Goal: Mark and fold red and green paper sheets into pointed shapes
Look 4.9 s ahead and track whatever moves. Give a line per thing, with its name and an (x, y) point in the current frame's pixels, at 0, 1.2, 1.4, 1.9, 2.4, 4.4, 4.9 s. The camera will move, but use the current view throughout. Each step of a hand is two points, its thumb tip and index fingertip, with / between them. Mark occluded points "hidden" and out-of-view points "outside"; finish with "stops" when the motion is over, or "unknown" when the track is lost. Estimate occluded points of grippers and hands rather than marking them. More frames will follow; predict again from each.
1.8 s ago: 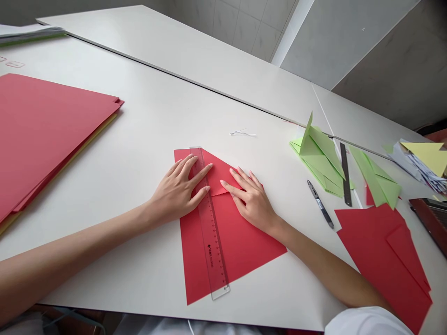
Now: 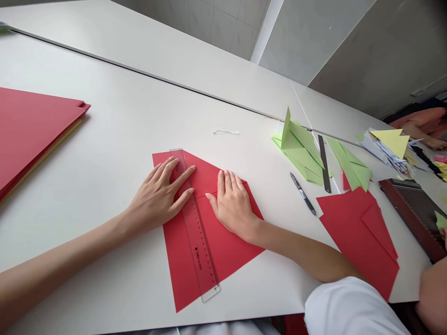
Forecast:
red paper sheet with folded corner: (206, 233) (206, 233) (206, 233) (206, 233) (206, 233) (253, 229) (346, 226)
right hand: (207, 195)/(220, 173) (221, 192)/(224, 174) (199, 180)/(201, 165) (183, 169)/(181, 154) (186, 166)/(181, 153) (290, 188)/(286, 195) (381, 233)/(385, 233)

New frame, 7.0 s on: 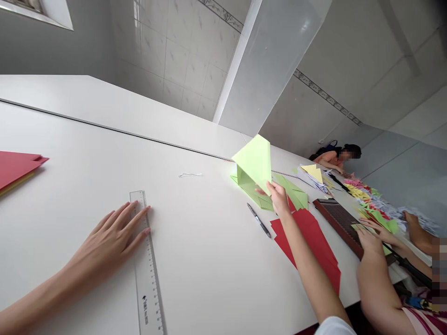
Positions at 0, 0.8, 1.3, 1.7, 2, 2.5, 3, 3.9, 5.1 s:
clear plastic ruler: (145, 263) (145, 263) (145, 263) (145, 263) (145, 263) (145, 263) (149, 261) (119, 285) (228, 269)
light green creased paper sheet: (256, 162) (193, 229) (194, 231) (189, 241) (187, 242) (193, 259) (195, 246) (197, 238) (189, 219)
right hand: (260, 186)/(259, 182) (225, 238)/(224, 222) (231, 232)/(231, 234) (226, 241)/(225, 237) (237, 254)/(221, 259) (240, 265)/(216, 280) (240, 262)/(215, 253) outside/(164, 288) (267, 332)/(259, 306)

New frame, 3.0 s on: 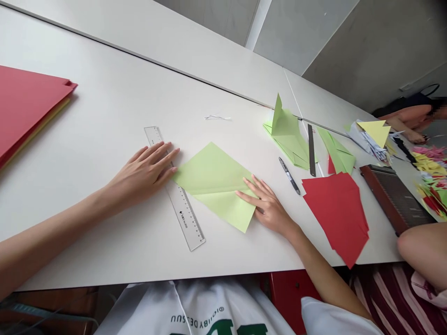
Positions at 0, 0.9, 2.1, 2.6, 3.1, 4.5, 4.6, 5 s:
clear plastic ruler: (174, 189) (149, 205) (249, 209) (229, 201) (227, 201) (225, 209) stops
light green creased paper sheet: (217, 184) (220, 176) (210, 157) (211, 166) (208, 166) (199, 196) stops
left hand: (176, 168)/(180, 150) (185, 197)/(204, 188) (189, 179)/(203, 173) (189, 179)/(199, 160) (184, 173)/(196, 155) (176, 197)/(181, 159) (171, 198)/(172, 158) (167, 197)/(185, 175)
right hand: (258, 205)/(236, 194) (187, 256)/(191, 212) (277, 256)/(275, 240) (239, 231)/(240, 205) (261, 224)/(246, 209) (197, 226)/(187, 189) (198, 225)/(188, 189) (207, 225)/(205, 183)

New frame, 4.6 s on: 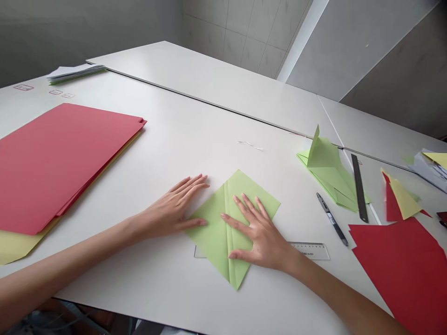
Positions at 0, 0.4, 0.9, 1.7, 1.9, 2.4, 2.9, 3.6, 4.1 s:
clear plastic ruler: (261, 250) (261, 250) (270, 274) (268, 327) (270, 334) (290, 250) (293, 246) (287, 243) (303, 233)
light green creased paper sheet: (233, 226) (234, 226) (238, 215) (241, 214) (240, 213) (240, 236) (236, 241) stops
left hand: (206, 223)/(211, 183) (202, 222)/(221, 203) (198, 227)/(232, 223) (221, 233)/(236, 222) (220, 233)/(237, 222) (203, 236)/(238, 243) (212, 255)/(235, 248) (213, 257)/(235, 249) (212, 254)/(234, 246)
right hand: (228, 258)/(222, 216) (238, 262)/(239, 213) (281, 333)/(282, 270) outside/(285, 322) outside/(286, 329) (323, 288)/(316, 274) (309, 265)/(299, 248) (301, 265)/(297, 249) (314, 260)/(317, 243)

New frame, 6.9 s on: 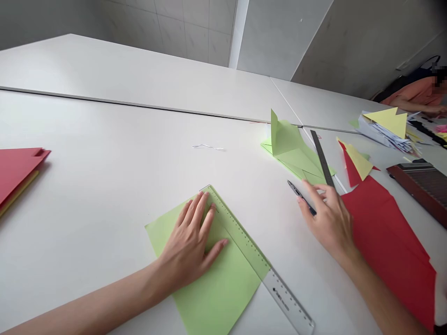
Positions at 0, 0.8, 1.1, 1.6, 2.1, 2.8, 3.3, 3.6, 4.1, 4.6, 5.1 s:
clear plastic ruler: (253, 256) (248, 250) (244, 247) (244, 246) (246, 248) (247, 235) stops
black and grey pen: (305, 202) (258, 262) (256, 262) (256, 262) (257, 264) (271, 260) (299, 221) (301, 223) (302, 224) stops
left hand: (227, 241)/(217, 210) (225, 240)/(217, 208) (226, 239)/(219, 205) (225, 239)/(218, 206) (225, 239)/(221, 205) (226, 237)/(230, 206) stops
right hand: (298, 203)/(298, 186) (256, 245)/(249, 251) (244, 258)/(247, 252) (244, 256)/(248, 251) (245, 256)/(248, 250) (257, 247)/(262, 241) (274, 211)/(265, 210) (259, 219)/(263, 224) (260, 223)/(271, 233) (259, 225)/(269, 236) (259, 227)/(269, 236)

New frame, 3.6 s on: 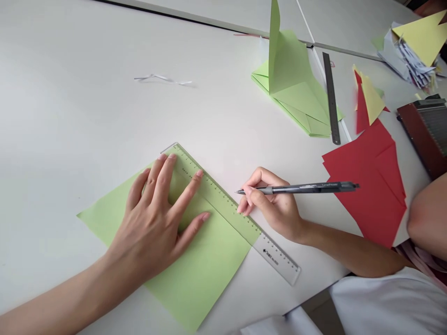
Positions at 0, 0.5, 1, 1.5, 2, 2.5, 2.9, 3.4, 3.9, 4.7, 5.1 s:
clear plastic ruler: (230, 212) (230, 212) (230, 212) (230, 212) (230, 212) (230, 212) (230, 212) (230, 212) (234, 229) (237, 248) (237, 240)
black and grey pen: (298, 189) (298, 189) (297, 191) (296, 192) (296, 192) (295, 193) (295, 193) (294, 188) (295, 283) (282, 298) (303, 298)
left hand: (204, 212)/(205, 175) (205, 212)/(204, 176) (205, 213)/(205, 176) (206, 213)/(204, 176) (206, 213)/(204, 176) (207, 213)/(205, 175) (206, 213)/(205, 176) (204, 212)/(207, 175) (204, 217)/(200, 179) (184, 228)/(185, 215) (185, 239)/(177, 228)
right hand: (244, 189)/(249, 195) (245, 193)/(260, 204) (243, 196)/(257, 208) (244, 197)/(257, 208) (243, 198)/(257, 208) (243, 198)/(258, 208) (243, 198)/(256, 209) (243, 195)/(258, 206) (257, 283)/(264, 270) (263, 306)/(272, 313) (286, 290)/(291, 303)

